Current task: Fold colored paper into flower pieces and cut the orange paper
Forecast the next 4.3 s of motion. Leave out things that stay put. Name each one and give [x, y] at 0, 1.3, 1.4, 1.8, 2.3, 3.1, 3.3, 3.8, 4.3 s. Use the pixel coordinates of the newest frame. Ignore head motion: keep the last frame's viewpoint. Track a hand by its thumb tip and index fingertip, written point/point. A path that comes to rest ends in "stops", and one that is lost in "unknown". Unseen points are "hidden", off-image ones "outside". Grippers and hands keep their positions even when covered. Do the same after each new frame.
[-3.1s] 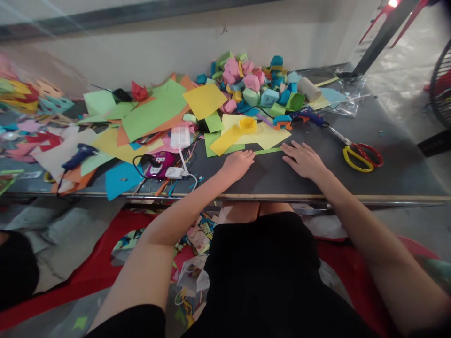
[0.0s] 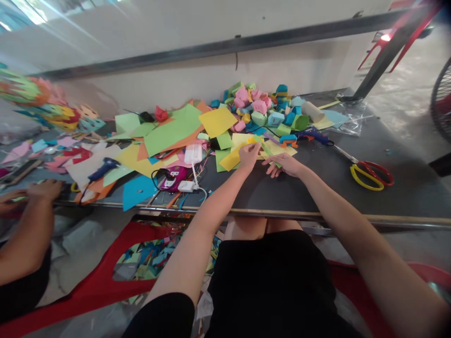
light green paper strip: [268, 153] [266, 155] [267, 156] [275, 151] [276, 152] [278, 150] [276, 151] [272, 150] [269, 155]
left hand: [261, 142]/[260, 152] [266, 144]/[264, 152] [267, 146]/[265, 153] [273, 158]/[271, 161] [277, 156]/[273, 157] [284, 159]/[271, 160] [284, 159]/[269, 158] [278, 157]/[269, 157] [272, 161]/[263, 158]
right hand: [265, 155]/[263, 165] [267, 162]/[265, 163] [267, 160]/[267, 163] [275, 150]/[276, 154] [274, 149]/[277, 151] [279, 144]/[282, 139] [277, 146]/[279, 140] [275, 149]/[276, 142] [271, 153]/[274, 153]

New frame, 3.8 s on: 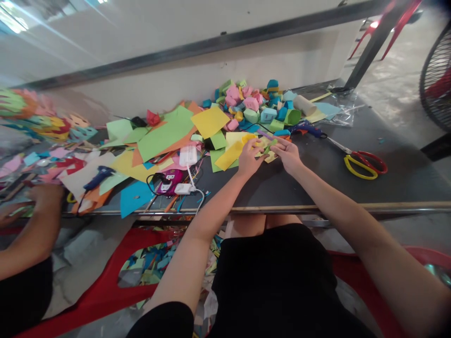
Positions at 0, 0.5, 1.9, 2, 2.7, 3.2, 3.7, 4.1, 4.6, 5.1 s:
left hand: [273, 153]/[263, 154] [267, 158]/[258, 155] [259, 148]/[258, 147] stops
right hand: [268, 145]/[270, 138] [265, 149]/[269, 149] stops

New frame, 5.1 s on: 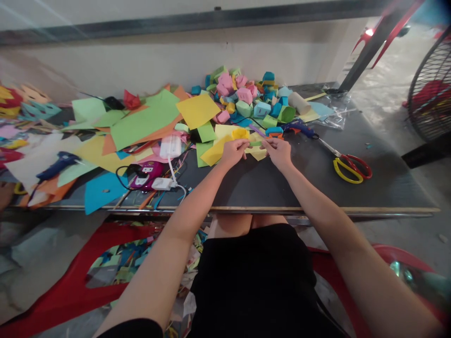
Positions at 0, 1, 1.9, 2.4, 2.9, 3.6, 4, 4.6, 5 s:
left hand: [250, 142]/[251, 144] [249, 144]/[253, 142] [253, 150]/[253, 140] [251, 147]/[251, 141] [252, 146]/[251, 142] [252, 147]/[251, 142] [253, 147]/[252, 142] [257, 149]/[257, 134] [256, 149]/[256, 141]

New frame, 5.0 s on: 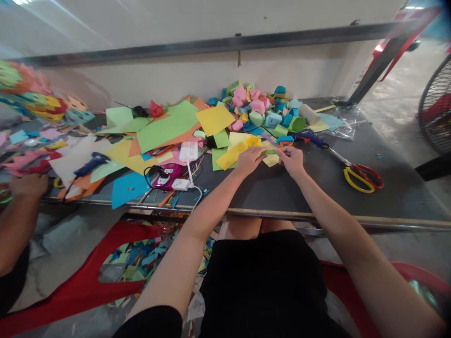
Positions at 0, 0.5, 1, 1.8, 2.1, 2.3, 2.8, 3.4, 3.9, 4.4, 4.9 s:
light green paper strip: [271, 152] [272, 151] [272, 151] [267, 159] [267, 165] [265, 166] [273, 167] [276, 168] [276, 165] [272, 163] [268, 153]
left hand: [267, 156]/[268, 149] [268, 156]/[266, 149] [268, 156]/[266, 149] [264, 146]/[268, 152] [267, 149]/[272, 155] [267, 149]/[272, 155] [267, 153]/[260, 161] [261, 157]/[268, 151] [264, 157]/[268, 151] [267, 153]/[264, 148] [268, 152]/[264, 149]
right hand: [274, 148]/[278, 156] [280, 144]/[279, 153] [277, 145]/[277, 151] [267, 154]/[266, 160] [264, 158]/[266, 160] [264, 159]/[264, 159] [262, 160]/[267, 164] [267, 158]/[267, 161] [268, 158]/[269, 160] [264, 156]/[266, 157] [266, 154]/[269, 157]

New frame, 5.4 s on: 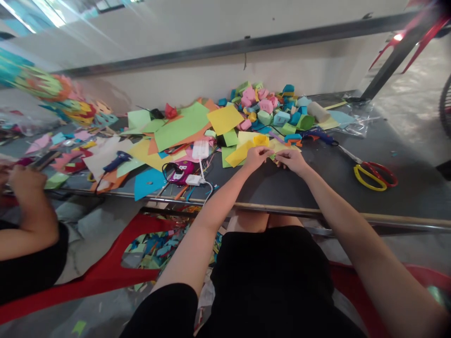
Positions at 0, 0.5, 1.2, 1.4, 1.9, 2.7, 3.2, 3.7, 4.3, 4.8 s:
light green paper strip: [273, 155] [273, 159] [273, 158] [273, 156] [293, 143] [277, 152] [279, 153] [281, 160] [283, 162] [275, 154]
left hand: [276, 150]/[272, 154] [277, 151]/[271, 158] [272, 149]/[269, 159] [273, 149]/[271, 158] [277, 161]/[282, 156] [276, 152]/[277, 146] [277, 154]/[276, 148] [273, 154]/[276, 147] [274, 153]/[276, 150] [275, 147]/[273, 159]
right hand: [271, 157]/[274, 159] [269, 161]/[273, 163] [271, 155]/[275, 161] [271, 155]/[277, 160] [291, 141]/[290, 150] [277, 151]/[280, 159] [279, 149]/[278, 159] [276, 152]/[276, 158] [274, 154]/[275, 159] [270, 157]/[273, 164]

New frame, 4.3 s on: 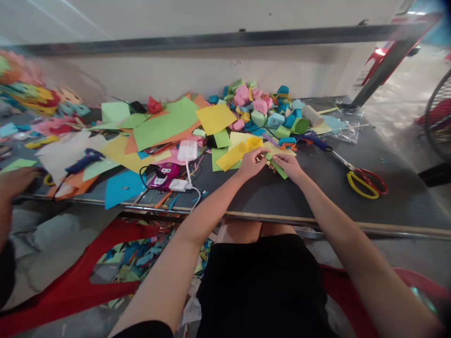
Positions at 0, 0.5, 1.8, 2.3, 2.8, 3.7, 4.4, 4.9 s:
light green paper strip: [277, 166] [269, 158] [265, 158] [274, 169] [268, 161] [270, 156] [269, 152] [271, 156]
left hand: [268, 156]/[270, 153] [269, 150]/[267, 162] [264, 154]/[272, 158] [267, 152]/[265, 161] [270, 151]/[267, 158] [273, 155]/[265, 154] [267, 153]/[267, 154] [271, 157]/[270, 159]

